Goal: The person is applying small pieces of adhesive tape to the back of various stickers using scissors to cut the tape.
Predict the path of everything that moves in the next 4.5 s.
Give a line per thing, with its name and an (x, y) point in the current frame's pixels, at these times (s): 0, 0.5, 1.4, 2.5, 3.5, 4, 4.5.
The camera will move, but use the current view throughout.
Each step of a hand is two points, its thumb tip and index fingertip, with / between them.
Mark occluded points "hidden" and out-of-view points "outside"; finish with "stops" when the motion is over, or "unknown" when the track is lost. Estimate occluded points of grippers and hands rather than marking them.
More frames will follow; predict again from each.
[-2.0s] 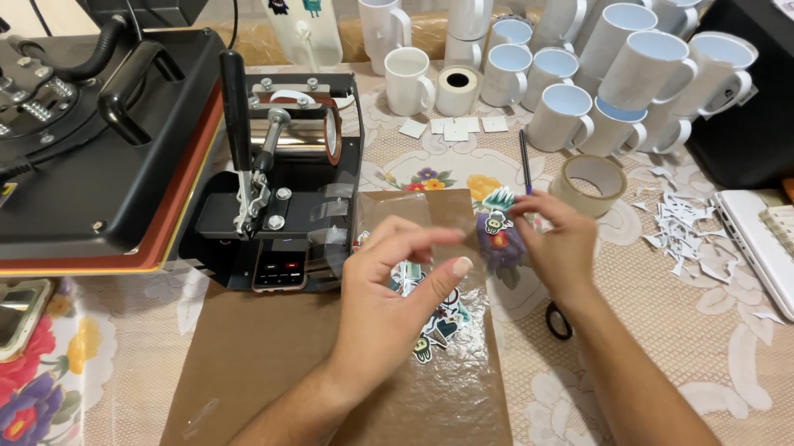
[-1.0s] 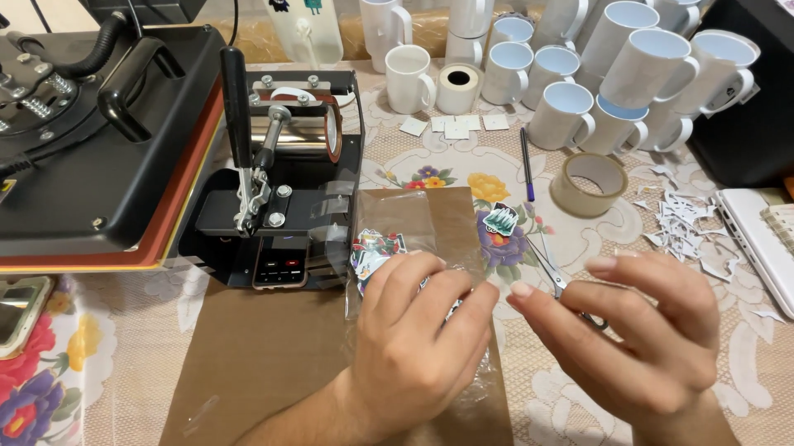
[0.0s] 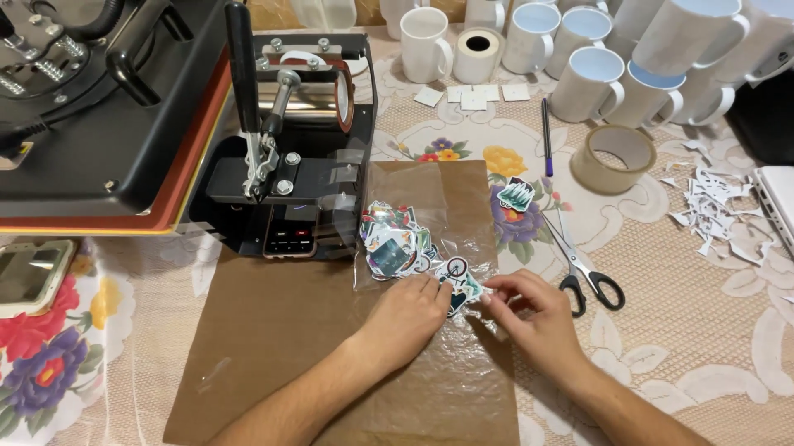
black-and-white patterned sticker: (471, 294) (455, 306) (456, 319) (462, 320) (456, 318) (556, 242) (514, 187)
left hand: (432, 306)/(445, 286) (453, 315)/(447, 302) (450, 314)/(464, 303) (449, 317)/(466, 305) (456, 325)/(459, 303) (448, 311)/(456, 299) (285, 284)/(263, 260)
right hand: (483, 300)/(479, 287) (473, 313)/(483, 274) (466, 329)/(470, 333) (464, 323)/(482, 292) (474, 314)/(473, 318) (533, 228)/(532, 223) (563, 231)/(560, 209)

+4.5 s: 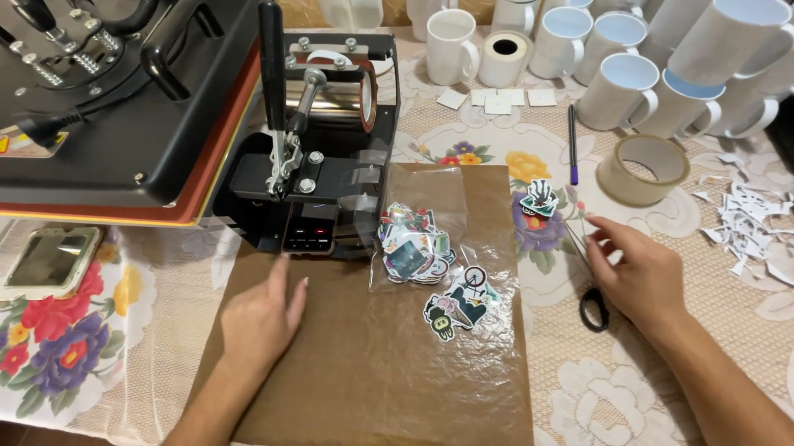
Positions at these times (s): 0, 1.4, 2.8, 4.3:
left hand: (303, 282)/(283, 257) (299, 280)/(277, 248) (409, 331)/(409, 331) (352, 265)/(336, 244)
right hand: (588, 242)/(586, 219) (610, 242)/(610, 230) (568, 271)/(565, 264) (572, 264)/(571, 257)

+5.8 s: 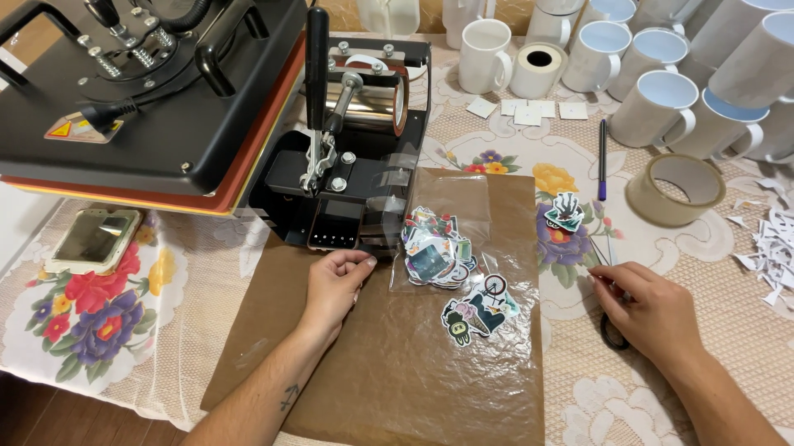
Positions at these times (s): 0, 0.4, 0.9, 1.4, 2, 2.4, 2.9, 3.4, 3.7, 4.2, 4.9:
left hand: (373, 259)/(371, 260) (370, 271)/(370, 275) (419, 336)/(423, 334) (447, 340)/(449, 340) (435, 342)/(435, 342) (424, 345)/(424, 343) (424, 338)/(424, 325) (367, 258)/(328, 219) (364, 251)/(329, 205) (361, 246)/(317, 204) (333, 257)/(329, 238)
right hand: (596, 283)/(591, 275) (594, 285)/(591, 275) (510, 365)/(508, 335) (494, 349)/(495, 334) (480, 353)/(479, 349) (465, 368)/(470, 321) (474, 353)/(475, 349) (482, 349)/(482, 343) stops

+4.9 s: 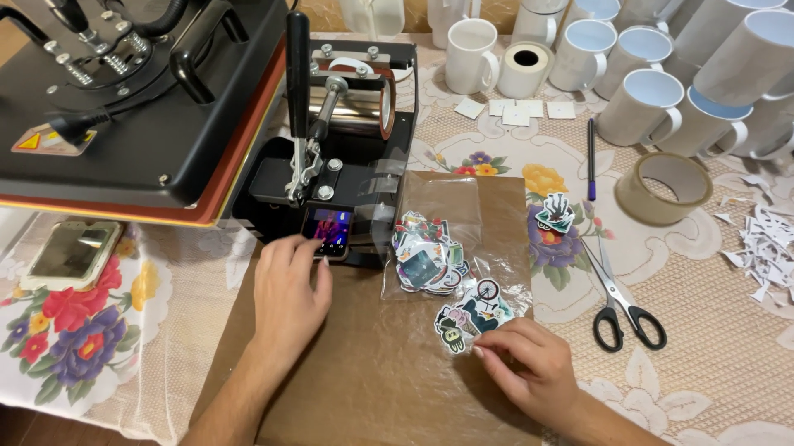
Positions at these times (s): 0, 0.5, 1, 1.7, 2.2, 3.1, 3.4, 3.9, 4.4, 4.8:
left hand: (322, 262)/(318, 242) (344, 199)/(335, 177) (370, 169)/(358, 152) (369, 173)/(356, 161) (367, 175)/(354, 167) (365, 182)/(349, 178) (364, 183)/(348, 181) (335, 229)/(317, 229) (467, 360)/(458, 302) (506, 331)/(504, 307)
right hand: (478, 349)/(477, 343) (478, 350)/(477, 342) (480, 351)/(480, 340) (481, 349)/(481, 337) (481, 348)/(480, 339) (481, 349)/(480, 337) (480, 349)/(481, 337) (483, 342)/(479, 330) (497, 341)/(492, 335) (540, 335)/(528, 334)

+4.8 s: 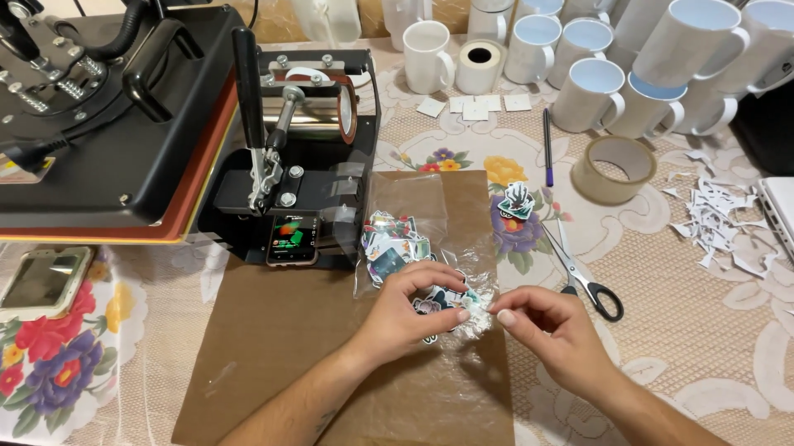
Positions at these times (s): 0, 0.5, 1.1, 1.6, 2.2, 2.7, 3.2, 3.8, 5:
black-handled scissors: (577, 273) (577, 273) (577, 273) (580, 270) (579, 269) (587, 262) (520, 370) (518, 375) (515, 336)
small strip of clear tape: (483, 308) (482, 306) (483, 306) (468, 299) (454, 291) (453, 292) (484, 300) (494, 307) hidden
left hand: (467, 315)/(465, 293) (471, 310)/(467, 297) (473, 306)/(469, 305) (464, 301)/(460, 302) (449, 296)/(447, 295) (449, 296)/(446, 297) (467, 311)/(468, 305) (481, 309)/(486, 306) (447, 314)/(419, 251)
right hand: (500, 316)/(491, 316) (499, 315)/(490, 314) (497, 314)/(492, 314) (574, 283)/(586, 247) (580, 300)/(593, 289) (581, 293)/(600, 269) (489, 398)/(504, 375) (484, 409)/(500, 384) (497, 349)/(513, 333)

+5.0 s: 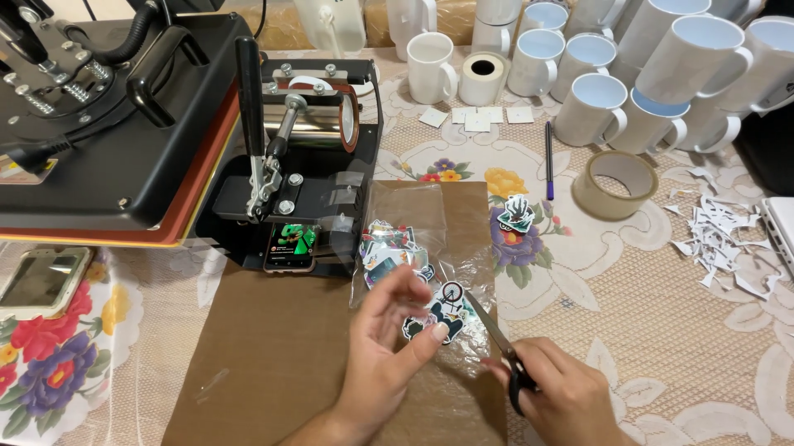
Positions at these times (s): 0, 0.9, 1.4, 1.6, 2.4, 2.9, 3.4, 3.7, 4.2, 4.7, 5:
black-handled scissors: (509, 354) (490, 345) (509, 334) (555, 303) stops
rounded sticker with white back: hidden hidden hidden hidden (432, 326) (438, 327) (438, 331) (439, 331) (441, 324) (448, 324) (457, 313)
small strip of clear tape: hidden (441, 306) (438, 314) (415, 321) (399, 330) (423, 335) hidden hidden hidden hidden hidden
left hand: (439, 331)/(413, 266) (439, 309)/(421, 246) (438, 317)/(414, 264) (414, 320)/(378, 281) (398, 330)/(365, 298) (420, 338)/(392, 280) (423, 338)/(398, 284) (424, 339)/(398, 285) (425, 344)/(401, 285) (427, 347)/(401, 285) (426, 356)/(401, 284)
right hand: (491, 367)/(507, 351) (521, 346)/(509, 339) (526, 360)/(518, 338) (556, 338)/(562, 297) (421, 356)/(415, 341) (460, 323)/(437, 317) (462, 329)/(437, 323) (462, 330)/(437, 325) (462, 325)/(446, 309) (449, 332)/(441, 315) (457, 317)/(449, 303)

